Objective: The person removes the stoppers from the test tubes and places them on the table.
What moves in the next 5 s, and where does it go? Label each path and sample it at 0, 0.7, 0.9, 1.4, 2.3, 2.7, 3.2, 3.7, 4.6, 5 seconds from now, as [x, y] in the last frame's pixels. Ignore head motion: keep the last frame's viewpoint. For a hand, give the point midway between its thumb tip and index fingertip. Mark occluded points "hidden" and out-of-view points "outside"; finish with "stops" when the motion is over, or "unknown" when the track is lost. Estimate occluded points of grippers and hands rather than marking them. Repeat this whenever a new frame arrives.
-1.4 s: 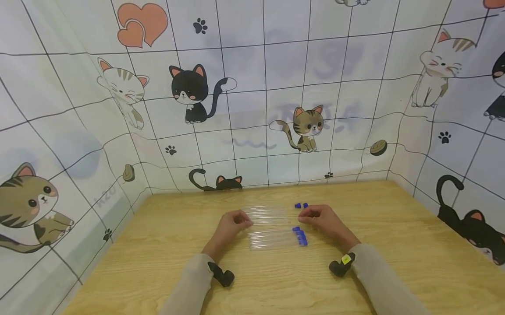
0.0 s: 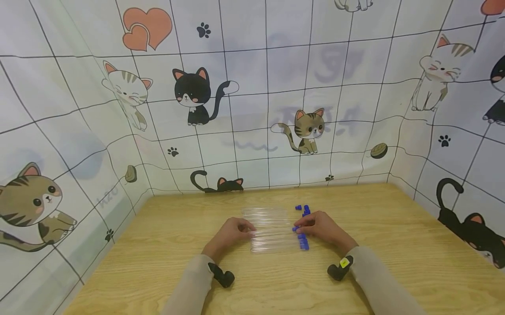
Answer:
blue stopper: [296, 229] [296, 225] stops

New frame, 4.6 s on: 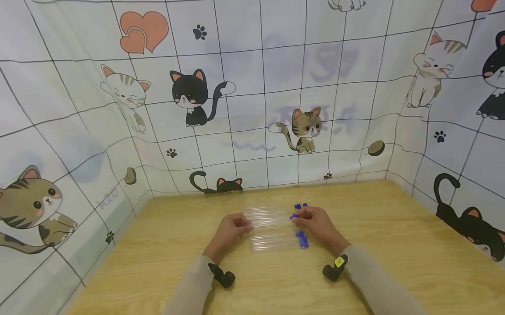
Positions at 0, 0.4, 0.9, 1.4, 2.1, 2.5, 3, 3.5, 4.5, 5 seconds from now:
blue stopper: [293, 217] [293, 220] [294, 220] [294, 219] [294, 219] [294, 220] [301, 213] [305, 214] stops
right hand: [296, 219] [297, 222] [297, 223] [297, 221] [297, 221] [297, 222] [302, 216] [308, 217] stops

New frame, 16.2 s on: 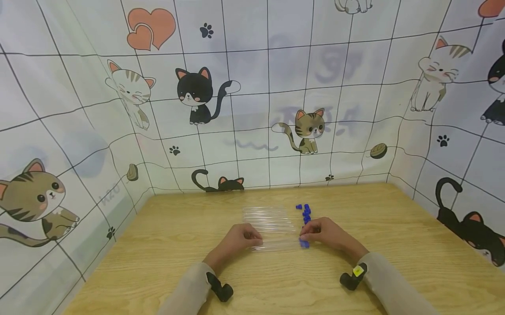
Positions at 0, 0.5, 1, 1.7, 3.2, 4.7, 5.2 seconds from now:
clear test tube: [278, 242] [278, 241] [279, 234] stops
blue stopper: [302, 239] [302, 237] [303, 229] stops
right hand: [305, 238] [304, 238] [307, 230] stops

